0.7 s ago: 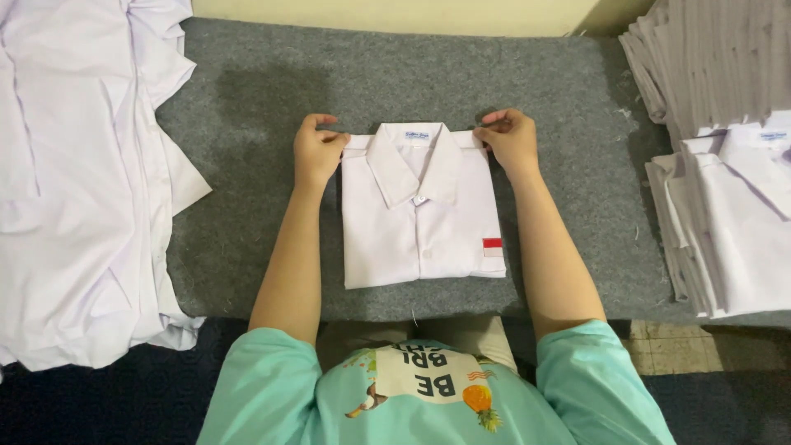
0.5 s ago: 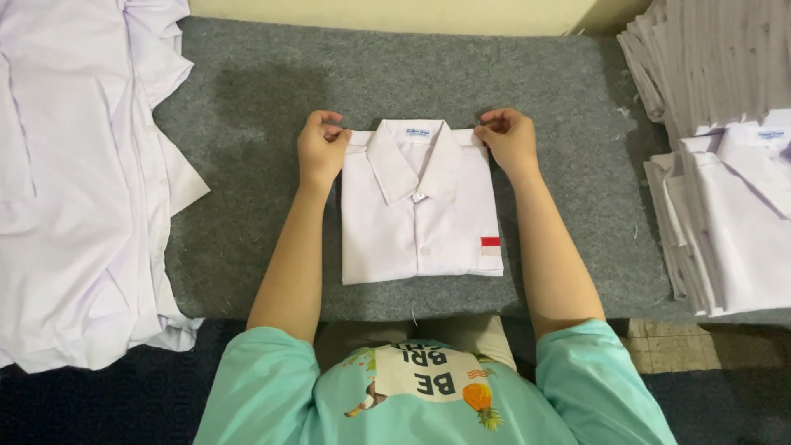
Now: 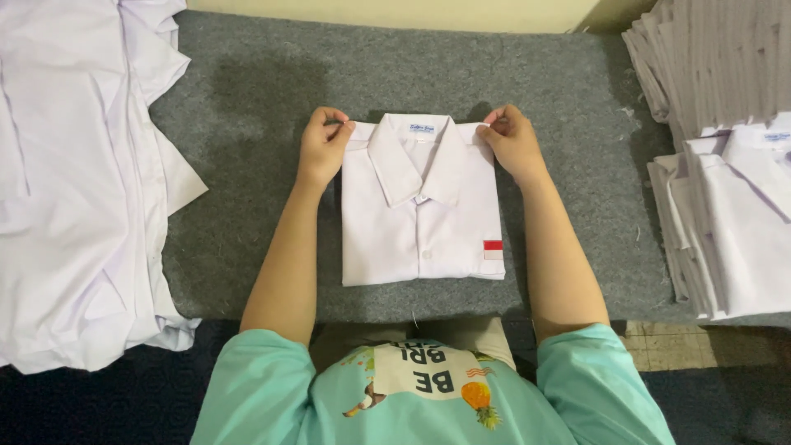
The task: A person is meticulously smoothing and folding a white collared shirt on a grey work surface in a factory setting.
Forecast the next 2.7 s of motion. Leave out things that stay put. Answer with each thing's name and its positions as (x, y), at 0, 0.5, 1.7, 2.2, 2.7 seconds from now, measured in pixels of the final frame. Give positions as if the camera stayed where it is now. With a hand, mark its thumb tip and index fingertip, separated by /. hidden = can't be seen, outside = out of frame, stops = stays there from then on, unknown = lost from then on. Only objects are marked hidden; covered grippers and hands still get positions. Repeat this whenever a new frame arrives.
left hand: (349, 125)/(345, 122) (345, 119)/(340, 109) (454, 265)/(444, 223) (436, 268)/(438, 243) (459, 279)/(457, 234)
right hand: (481, 130)/(484, 125) (486, 123)/(494, 105) (371, 175)/(379, 138) (432, 221)/(447, 179) (461, 265)/(462, 223)

